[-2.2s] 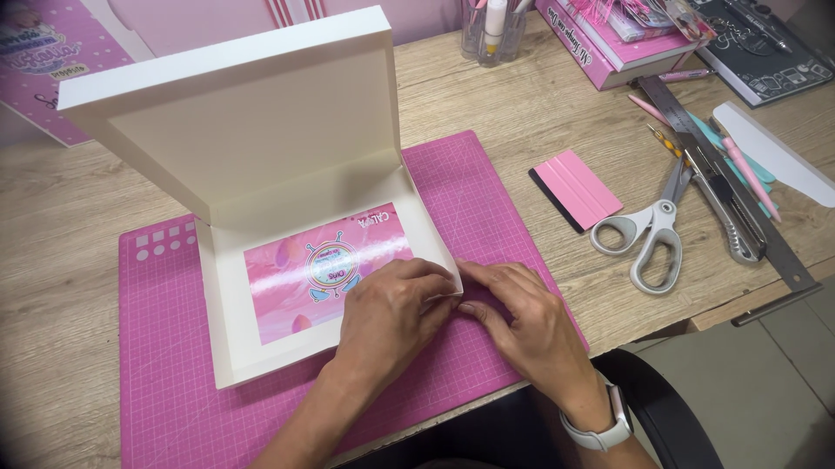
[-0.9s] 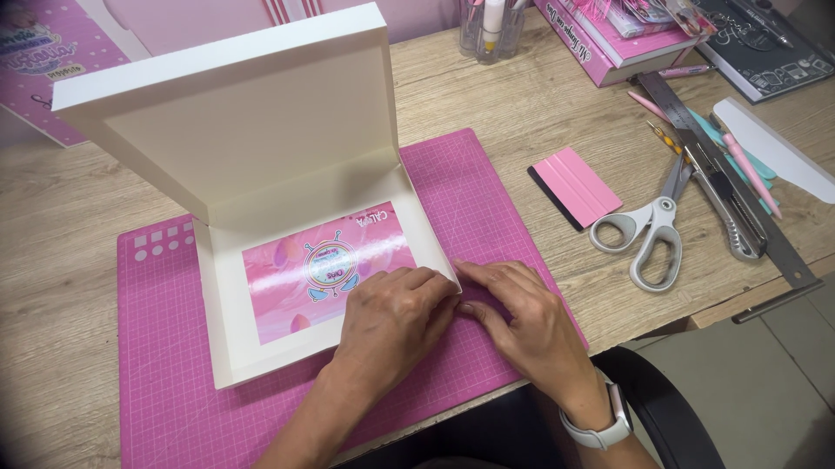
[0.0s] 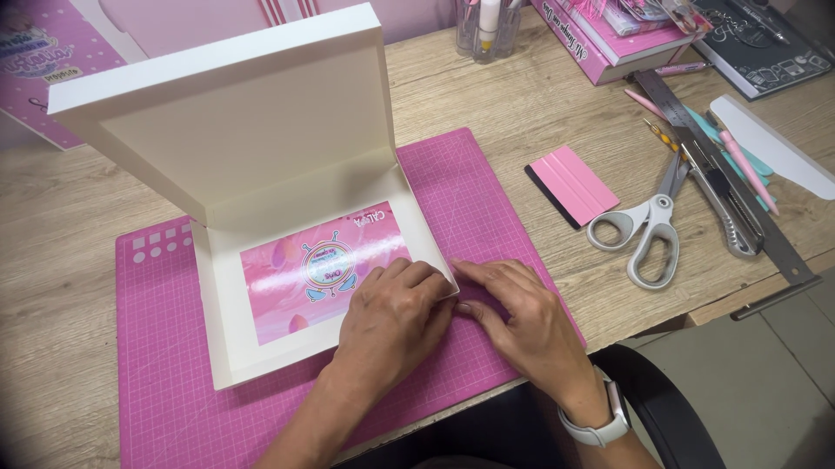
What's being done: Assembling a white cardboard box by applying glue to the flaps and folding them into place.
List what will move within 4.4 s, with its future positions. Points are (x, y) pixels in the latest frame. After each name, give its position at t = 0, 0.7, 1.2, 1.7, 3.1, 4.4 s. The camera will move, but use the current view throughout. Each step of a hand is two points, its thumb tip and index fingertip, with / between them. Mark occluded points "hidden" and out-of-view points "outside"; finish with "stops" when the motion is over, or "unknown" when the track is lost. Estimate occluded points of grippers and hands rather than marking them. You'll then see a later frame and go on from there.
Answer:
right hand: (459, 306)/(453, 263) (460, 306)/(454, 265) (459, 307)/(452, 265) (457, 309)/(450, 265) (457, 309)/(449, 265) (450, 335)/(452, 255)

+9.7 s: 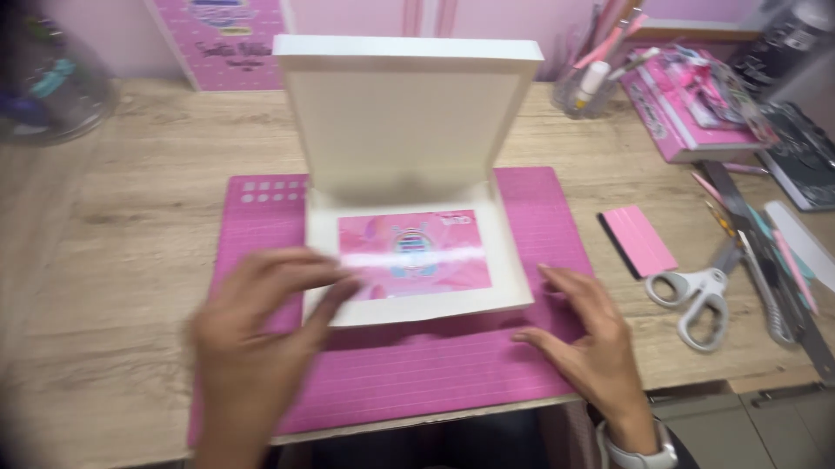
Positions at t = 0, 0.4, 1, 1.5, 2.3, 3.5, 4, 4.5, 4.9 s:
left hand: (361, 287)/(350, 278) (269, 340)/(280, 307) (278, 352)/(293, 319) (280, 351)/(295, 323) (286, 349)/(298, 326) (281, 336)/(276, 294) (298, 303)/(290, 265) (284, 311)/(277, 267) (281, 163)/(255, 97)
right hand: (513, 338)/(542, 266) (367, 352)/(361, 304) (319, 332)/(315, 325) (328, 323)/(312, 323) (322, 329)/(321, 326) (361, 272)/(350, 255) (332, 172)/(331, 171) (357, 178)/(353, 178) (599, 203)/(605, 149)

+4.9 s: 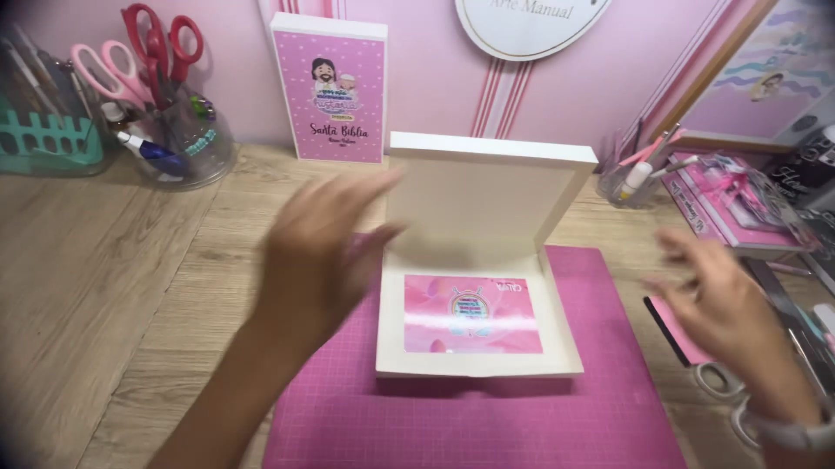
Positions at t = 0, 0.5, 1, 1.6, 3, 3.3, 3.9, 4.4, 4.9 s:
white cardboard box with pink labels: (472, 258) (479, 245) (489, 149) (490, 278) (473, 319) (472, 314) (470, 304) stops
left hand: (401, 222)/(397, 175) (487, 117)/(515, 112) (337, 158)/(299, 122) (321, 322)/(278, 295) (387, 400)/(391, 346) (374, 396)/(382, 357) (395, 387)/(388, 344) (401, 379)/(413, 346) (393, 390)/(379, 327)
right hand: (653, 278)/(657, 230) (560, 423)/(531, 406) (588, 310)/(617, 300) (578, 207)/(563, 208) (597, 411)/(586, 342) (577, 390)/(572, 355) (566, 384)/(579, 339) (540, 387)/(535, 343) (559, 395)/(582, 317)

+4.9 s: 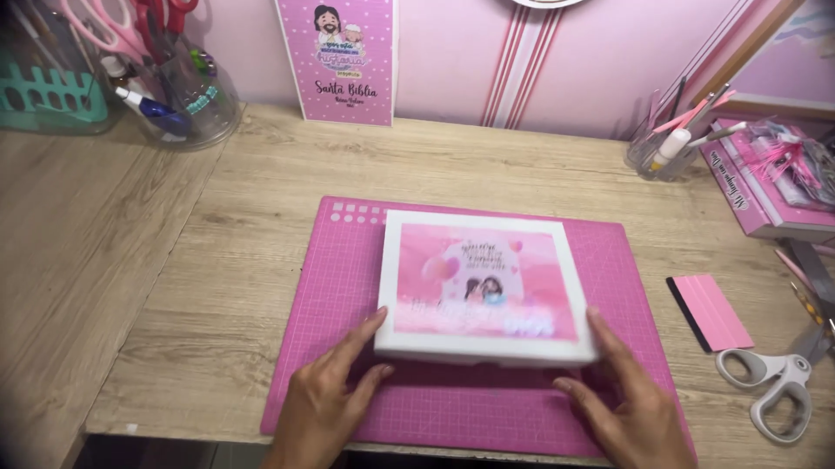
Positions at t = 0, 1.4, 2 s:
white cardboard box with pink labels: (480, 285) (521, 276) (520, 271)
left hand: (390, 374)/(377, 310) (378, 226)/(380, 234) (382, 226)/(381, 232)
right hand: (563, 390)/(596, 310) (680, 254)/(689, 259) (679, 249)/(690, 260)

